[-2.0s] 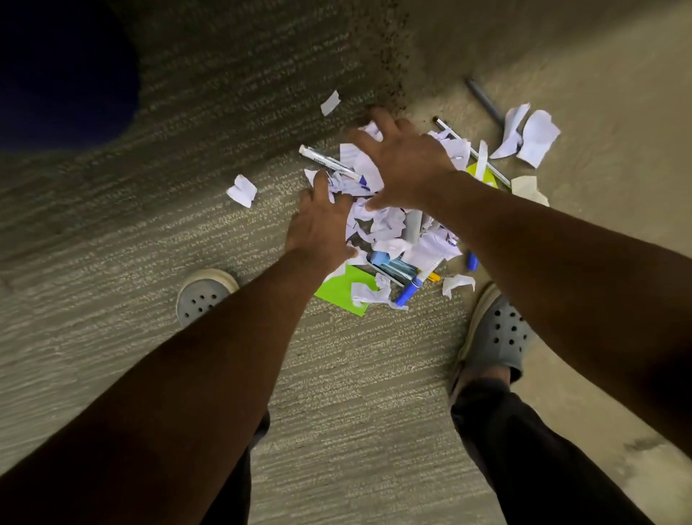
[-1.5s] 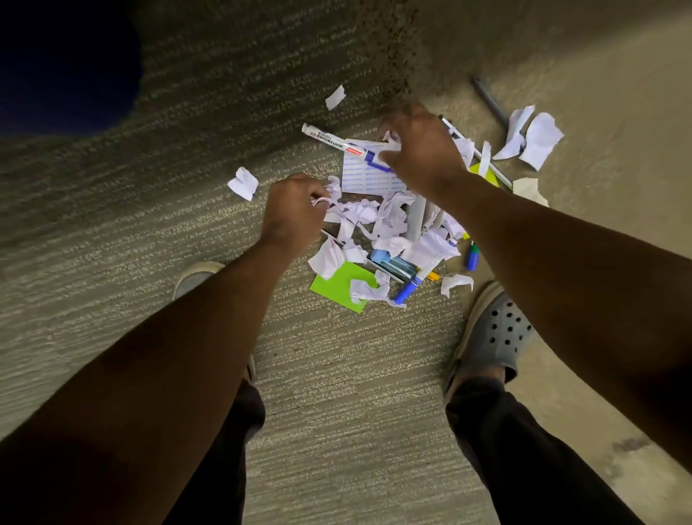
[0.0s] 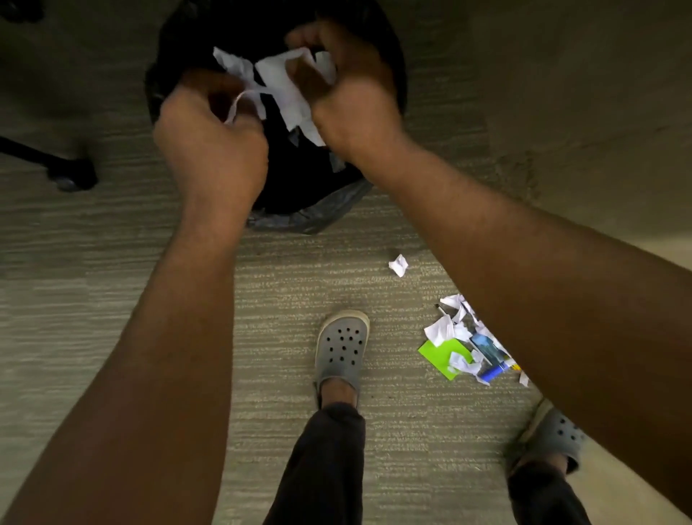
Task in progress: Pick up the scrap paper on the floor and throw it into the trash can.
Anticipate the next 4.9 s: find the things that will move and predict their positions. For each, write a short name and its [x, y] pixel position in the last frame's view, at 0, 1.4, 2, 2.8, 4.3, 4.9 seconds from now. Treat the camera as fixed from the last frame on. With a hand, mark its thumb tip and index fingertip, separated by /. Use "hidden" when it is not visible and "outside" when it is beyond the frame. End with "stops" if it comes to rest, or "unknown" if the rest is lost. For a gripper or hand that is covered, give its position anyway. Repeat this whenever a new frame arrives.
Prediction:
small white paper scraps: [399, 265] [405, 268] [439, 312] [459, 251] hidden hidden
bunch of white paper scraps: hidden [471, 308] [463, 313] [554, 224] hidden hidden
small white paper scraps: [475, 227] [475, 227] [475, 227] [475, 227] [475, 227] [514, 235]
left hand: [246, 88]/[240, 77] [407, 287]/[408, 275] [439, 326]/[441, 311] [470, 236]/[468, 225] [462, 325]/[465, 310] [478, 237]/[476, 228]
right hand: [297, 56]/[294, 36] [482, 313]/[479, 294] [476, 310]/[465, 300] [541, 221]/[559, 215] [552, 346]/[551, 329] [552, 289]/[535, 276]

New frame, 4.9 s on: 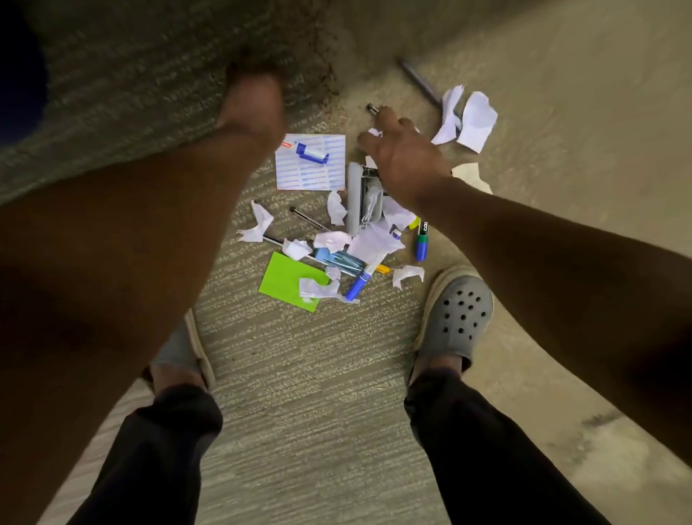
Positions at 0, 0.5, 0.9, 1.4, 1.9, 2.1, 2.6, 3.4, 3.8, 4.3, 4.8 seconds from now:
small white paper scraps: [316, 83] [368, 77] [410, 73] [411, 107] [279, 109] [58, 52] hidden hidden hidden hidden hidden
bunch of white paper scraps: [374, 146] [481, 121] [462, 114] [468, 127] [487, 103] [299, 13] hidden hidden hidden hidden hidden
bunch of white paper scraps: [256, 223] [256, 223] [256, 223] [256, 223] [256, 223] [256, 223] [256, 223] [256, 223] [240, 194] [293, 239] [332, 216]
bunch of white paper scraps: [375, 241] [375, 241] [375, 241] [375, 241] [375, 241] [375, 241] [375, 241] [375, 241] [375, 241] [360, 244] [398, 205]
left hand: [262, 104]/[265, 90] [347, 117]/[356, 108] [458, 116]/[437, 80] [414, 89]/[409, 90] [310, 116]/[302, 117] [102, 39]/[85, 43] unknown
right hand: [391, 151]/[368, 139] [480, 123]/[480, 106] [461, 134]/[473, 90] [470, 126]/[479, 120] [467, 96]/[485, 102] [267, 20]/[279, 4] unknown

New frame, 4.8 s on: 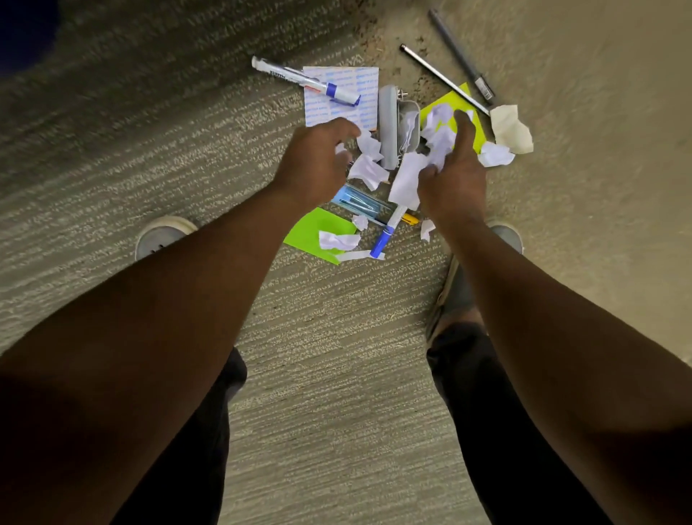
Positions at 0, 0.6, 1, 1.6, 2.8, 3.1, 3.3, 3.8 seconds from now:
bunch of white paper scraps: [362, 160] [368, 170] [307, 181] hidden hidden hidden hidden hidden
bunch of white paper scraps: [435, 146] [431, 154] [463, 165] hidden hidden hidden hidden hidden
cream and white paper scraps: [510, 130] [510, 130] [510, 130] [510, 130] [510, 130] [510, 130] [505, 123] [518, 145]
left hand: [346, 155]/[354, 134] [375, 167]/[363, 163] [306, 159]/[305, 168] unknown
right hand: [436, 169]/[466, 113] [439, 153]/[443, 145] [459, 172]/[473, 167] unknown

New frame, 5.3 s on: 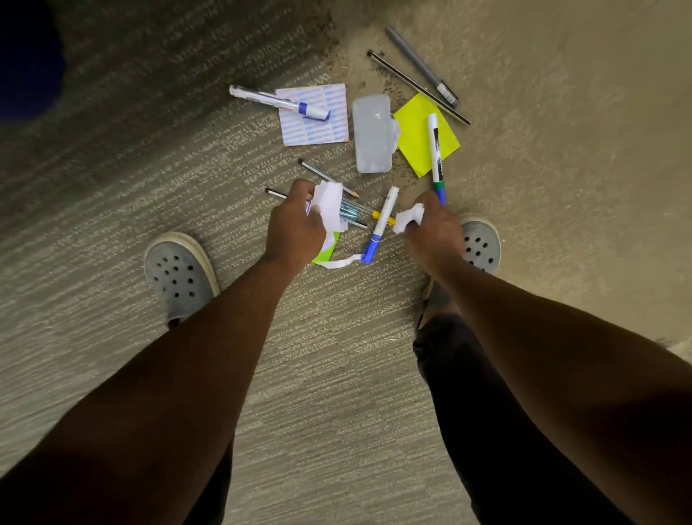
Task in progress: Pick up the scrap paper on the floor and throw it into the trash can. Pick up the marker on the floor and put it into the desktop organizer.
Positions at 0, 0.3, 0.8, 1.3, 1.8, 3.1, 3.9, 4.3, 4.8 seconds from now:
gray hole punch: [373, 133] [373, 133] [373, 133] [373, 133] [373, 133] [357, 129] [355, 127] [356, 135] [363, 113]
bunch of white paper scraps: [328, 208] [278, 209] outside outside hidden hidden hidden hidden hidden
cream and white paper scraps: [409, 218] [403, 207] outside outside outside hidden hidden hidden hidden
white paper scraps: [394, 132] [394, 132] hidden hidden hidden [372, 137] [354, 146] [349, 131] [343, 114]
left hand: [310, 206]/[313, 191] [265, 201]/[287, 209] outside unknown
right hand: [413, 223]/[412, 215] [403, 204]/[393, 213] outside outside outside [362, 140]/[371, 129] [358, 136]/[367, 127] [368, 142]/[376, 131] [410, 132]/[403, 125]

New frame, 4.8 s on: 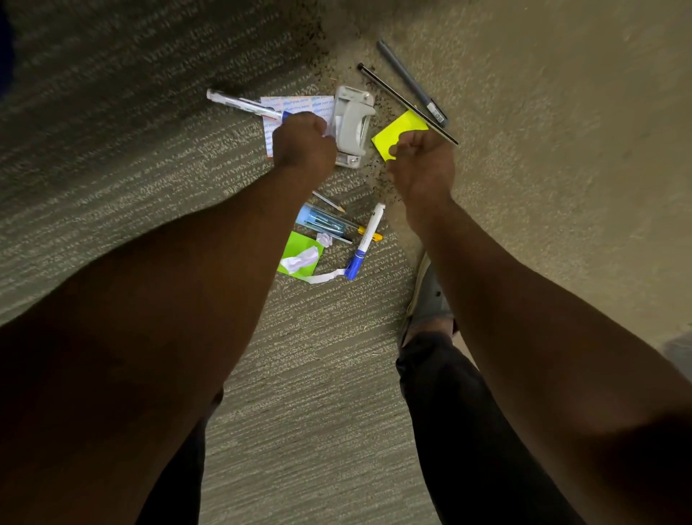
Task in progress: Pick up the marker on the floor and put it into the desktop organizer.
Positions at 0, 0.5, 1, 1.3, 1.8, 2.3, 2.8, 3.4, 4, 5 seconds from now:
white paper scraps: [330, 126] [328, 121] [302, 107] [329, 199] [344, 281] [316, 282] [351, 274] [316, 315] hidden hidden
small crumpled white paper scraps: [301, 260] [301, 260] [301, 260] [301, 260] [308, 256] [303, 236] [329, 235] [303, 294] hidden hidden
left hand: [325, 139]/[327, 135] [330, 120]/[335, 118] [282, 111]/[290, 114] [312, 196]/[320, 199] [315, 267]/[304, 248] [292, 249]/[297, 230] [331, 239]/[317, 227] [308, 298]/[301, 302] unknown
right hand: [400, 150]/[393, 142] [357, 143]/[352, 144] [374, 144]/[368, 146] [327, 188]/[330, 193] [338, 286]/[341, 272] [332, 280]/[326, 273] [341, 277]/[351, 287] [335, 281]/[316, 280] unknown

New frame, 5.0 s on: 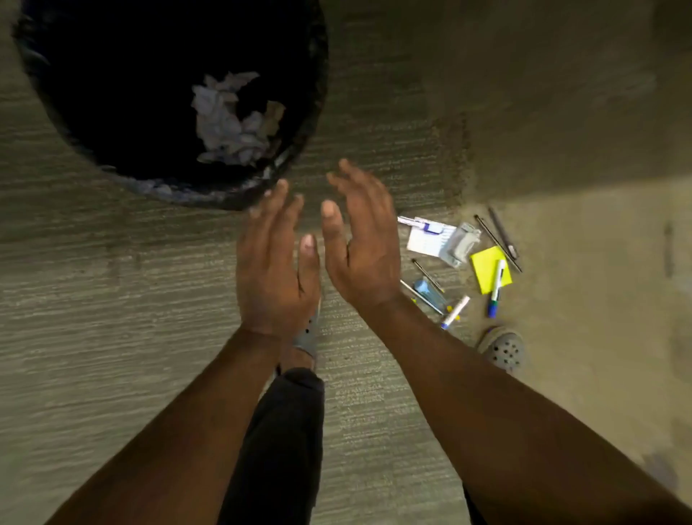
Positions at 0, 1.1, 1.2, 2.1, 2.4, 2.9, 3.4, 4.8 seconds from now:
white marker with blue-white cap and red label: [419, 224] [419, 224] [419, 224] [419, 224] [423, 226] [447, 265] hidden hidden
marker with green band and blue cap: [496, 288] [496, 288] [498, 289] [412, 242] [413, 221] [407, 273] hidden hidden
white marker with solid blue cap: [455, 312] [455, 312] [455, 312] [451, 331] [446, 326] [492, 288] hidden hidden
left hand: [305, 232]/[295, 197] [427, 283]/[426, 280] [435, 282]/[431, 278] [414, 244]/[406, 240] [403, 224]/[406, 214] [437, 282]/[430, 277] unknown
right hand: [329, 203]/[332, 182] [504, 275]/[511, 278] [494, 278]/[504, 281] [457, 317]/[446, 308] [455, 318]/[446, 310] [476, 288]/[489, 279] unknown

